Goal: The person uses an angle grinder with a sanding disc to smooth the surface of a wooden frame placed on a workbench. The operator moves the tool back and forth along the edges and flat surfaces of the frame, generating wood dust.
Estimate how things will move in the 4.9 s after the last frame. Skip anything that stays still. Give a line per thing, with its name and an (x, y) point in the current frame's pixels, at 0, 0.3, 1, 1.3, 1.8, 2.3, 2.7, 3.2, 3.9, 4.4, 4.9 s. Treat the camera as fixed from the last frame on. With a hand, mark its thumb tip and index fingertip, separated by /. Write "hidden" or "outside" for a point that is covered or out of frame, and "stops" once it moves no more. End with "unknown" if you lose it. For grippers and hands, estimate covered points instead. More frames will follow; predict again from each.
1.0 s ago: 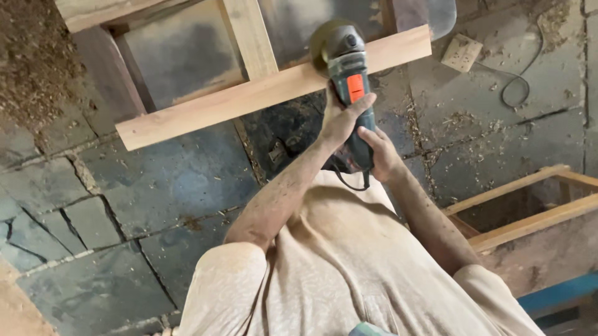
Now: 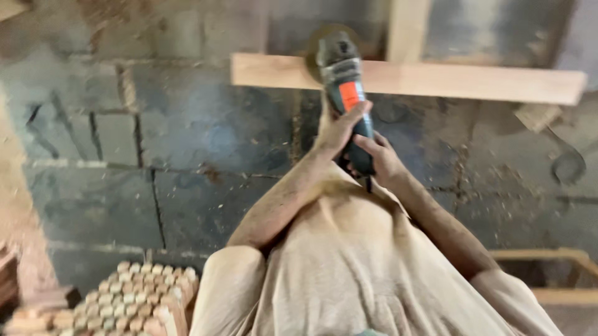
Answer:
angle grinder with sanding disc and orange switch: (348, 93) (310, 105) (320, 110) (348, 111) (376, 112) (406, 112) (461, 106) (487, 104) (330, 93) (285, 114) (371, 121)
left hand: (365, 104)/(346, 87) (328, 112)/(301, 95) (330, 117)/(298, 99) (359, 120)/(325, 100) (388, 126)/(353, 100) (419, 125)/(383, 97) (484, 121)/(436, 85) (510, 124)/(477, 79) (345, 104)/(320, 78) (301, 120)/(272, 98) (388, 131)/(348, 99)
right hand: (359, 137)/(353, 136) (332, 141)/(328, 140) (350, 144)/(347, 141) (378, 147)/(374, 143) (404, 151)/(397, 149) (431, 153)/(422, 149) (476, 151)/(462, 148) (477, 152)/(457, 147) (342, 137)/(337, 134) (307, 153)/(310, 138) (392, 164)/(385, 157)

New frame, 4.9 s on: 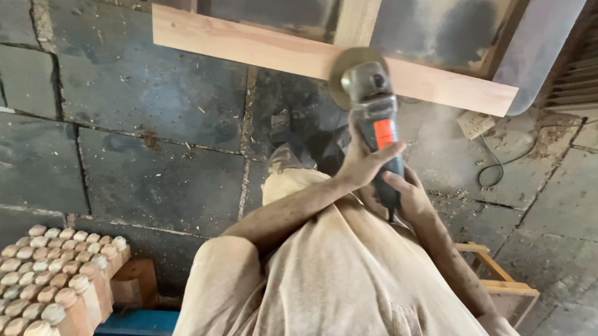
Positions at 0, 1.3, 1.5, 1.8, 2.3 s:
angle grinder with sanding disc and orange switch: (377, 131) (523, 103) (540, 79) (521, 88) (473, 148)
left hand: (399, 146)/(362, 105) (546, 125)/(531, 84) (565, 97)/(550, 54) (546, 109)/(533, 67) (501, 169)/(484, 122)
right hand: (388, 174)/(379, 164) (492, 142)/(474, 136) (508, 116)/(485, 113) (488, 130)/(470, 124) (449, 183)/(432, 177)

